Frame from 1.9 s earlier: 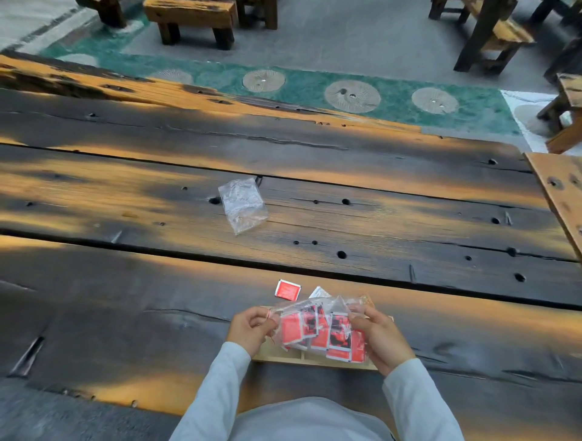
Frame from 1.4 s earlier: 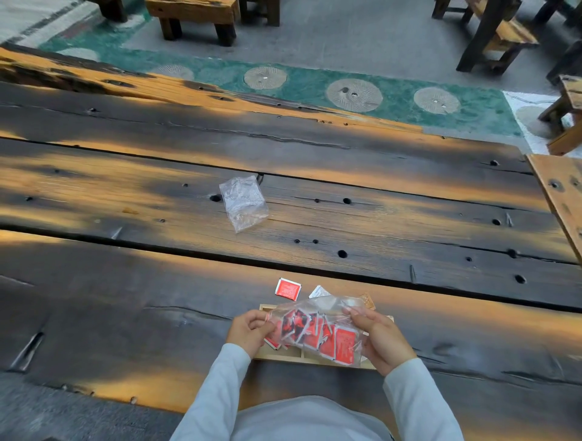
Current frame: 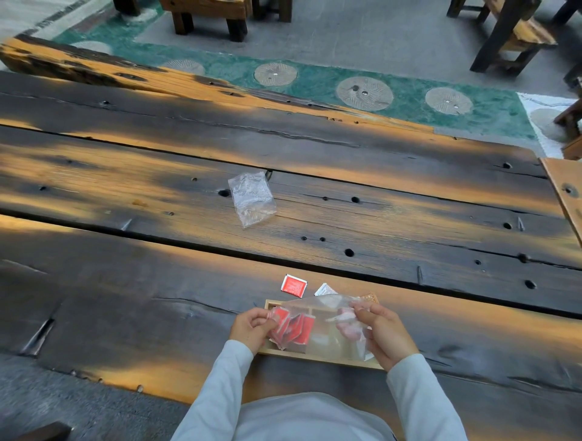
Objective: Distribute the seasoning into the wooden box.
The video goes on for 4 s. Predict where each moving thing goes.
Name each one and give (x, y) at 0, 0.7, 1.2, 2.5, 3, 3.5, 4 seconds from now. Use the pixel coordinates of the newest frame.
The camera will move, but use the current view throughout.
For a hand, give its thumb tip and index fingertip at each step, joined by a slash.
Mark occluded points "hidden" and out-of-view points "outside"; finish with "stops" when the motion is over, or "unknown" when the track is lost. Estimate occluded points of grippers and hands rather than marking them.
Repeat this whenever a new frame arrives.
clear plastic zip bag: (320, 323) (322, 323) (326, 323) (334, 311) (320, 305) (248, 223) (246, 237)
left hand: (276, 321)/(276, 321) (277, 322)/(277, 321) (281, 316)/(280, 315) (296, 296)/(300, 295) (272, 288)/(271, 287) (234, 254)/(230, 250) (257, 279)/(257, 273)
right hand: (354, 313)/(346, 309) (354, 308)/(348, 303) (362, 305)/(357, 302) (356, 292)/(343, 286) (361, 281)/(348, 297) (339, 292)/(332, 289) (329, 292)/(325, 292)

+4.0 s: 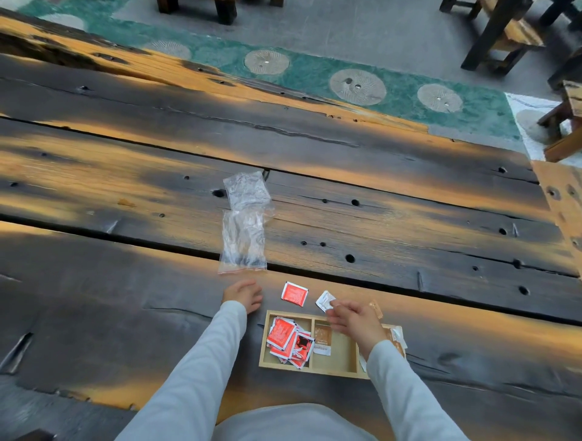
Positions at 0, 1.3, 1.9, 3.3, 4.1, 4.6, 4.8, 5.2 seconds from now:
red seasoning packet: (295, 294) (297, 290) (293, 312) hidden hidden hidden hidden hidden
white seasoning packet: (326, 302) (326, 302) (326, 302) (328, 301) (325, 301) (327, 298) (328, 301) (330, 320)
left hand: (258, 290)/(258, 283) (282, 294)/(288, 288) (271, 310)/(274, 301) (307, 294)/(313, 292) (321, 292)/(325, 291) (323, 296)/(323, 289) (323, 303)/(321, 292) (328, 322)/(322, 309)
right hand: (334, 304)/(330, 305) (307, 286)/(302, 287) (304, 309)/(298, 314) (337, 309)/(328, 305) (334, 297)/(329, 298) (336, 301)/(336, 293) (339, 305)/(338, 296) (343, 326)/(342, 318)

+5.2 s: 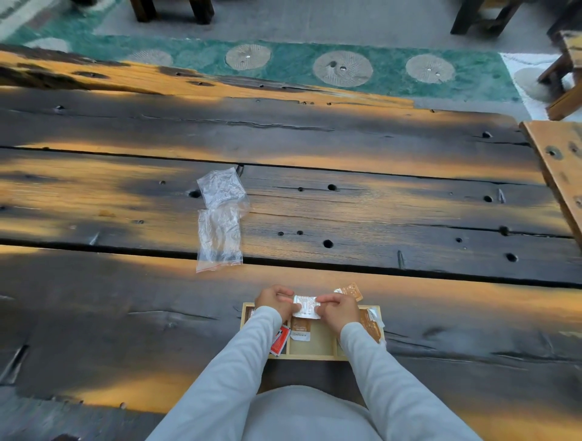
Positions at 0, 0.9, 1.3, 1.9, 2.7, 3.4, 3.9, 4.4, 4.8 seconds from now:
white seasoning packet: (306, 306) (312, 333) stops
brown and white seasoning packet: (348, 294) (348, 294) (348, 294) (347, 294) (342, 297) (342, 288) (345, 299) (362, 318) (350, 322)
left hand: (300, 308)/(294, 296) (302, 325)/(302, 319) (310, 320)/(304, 318) (328, 293)/(330, 292) (336, 284)/(341, 282) (342, 291)/(344, 277) (342, 305)/(340, 288) (346, 327)/(346, 315) (355, 335)/(349, 320)
right hand: (316, 311)/(314, 302) (326, 331)/(322, 324) (325, 331)/(320, 325) (367, 298)/(360, 292) (350, 288)/(350, 286) (352, 288)/(354, 279) (360, 300)/(359, 288) (391, 323)/(378, 313) (370, 333)/(362, 325)

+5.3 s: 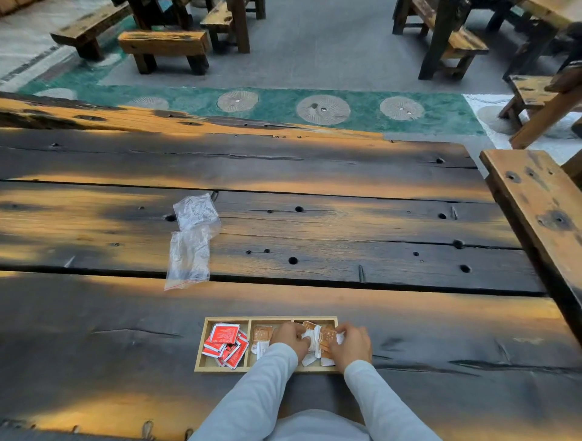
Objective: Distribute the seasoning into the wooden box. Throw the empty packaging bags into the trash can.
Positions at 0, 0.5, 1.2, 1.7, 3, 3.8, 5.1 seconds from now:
clear plastic zip bag: (189, 259) (189, 259) (189, 259) (189, 259) (197, 223) (182, 261) (334, 414)
crumpled clear plastic bag: (196, 215) (196, 215) (196, 215) (196, 215) (194, 211) (189, 240) (331, 417)
left hand: (307, 337)/(303, 329) (302, 341)/(300, 333) (239, 323)/(240, 315) (174, 286)/(173, 280) (182, 225)/(175, 225) (161, 248)/(167, 242) (322, 410)/(327, 389)
right hand: (334, 341)/(335, 332) (335, 338)/(336, 329) (290, 312)/(296, 295) (226, 284)/(239, 269) (201, 219)/(213, 220) (180, 250)/(192, 250) outside

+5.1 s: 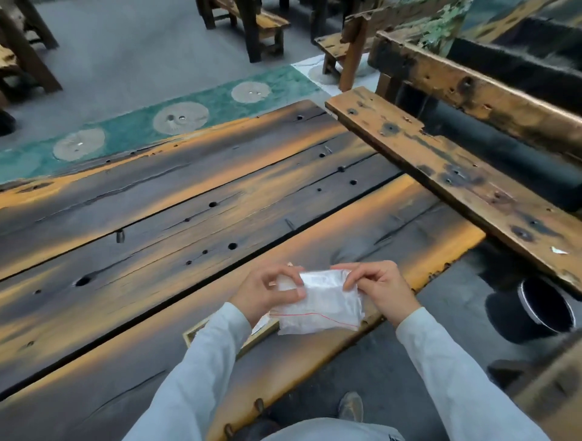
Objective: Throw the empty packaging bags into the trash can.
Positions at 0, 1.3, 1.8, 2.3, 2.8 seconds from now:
clear plastic zip bag: (316, 299) (576, 270) outside outside outside
crumpled clear plastic bag: (316, 305) (577, 265) outside outside outside
left hand: (306, 296)/(302, 282) (558, 268)/(569, 252) outside outside outside
right hand: (357, 289)/(347, 294) outside outside outside outside

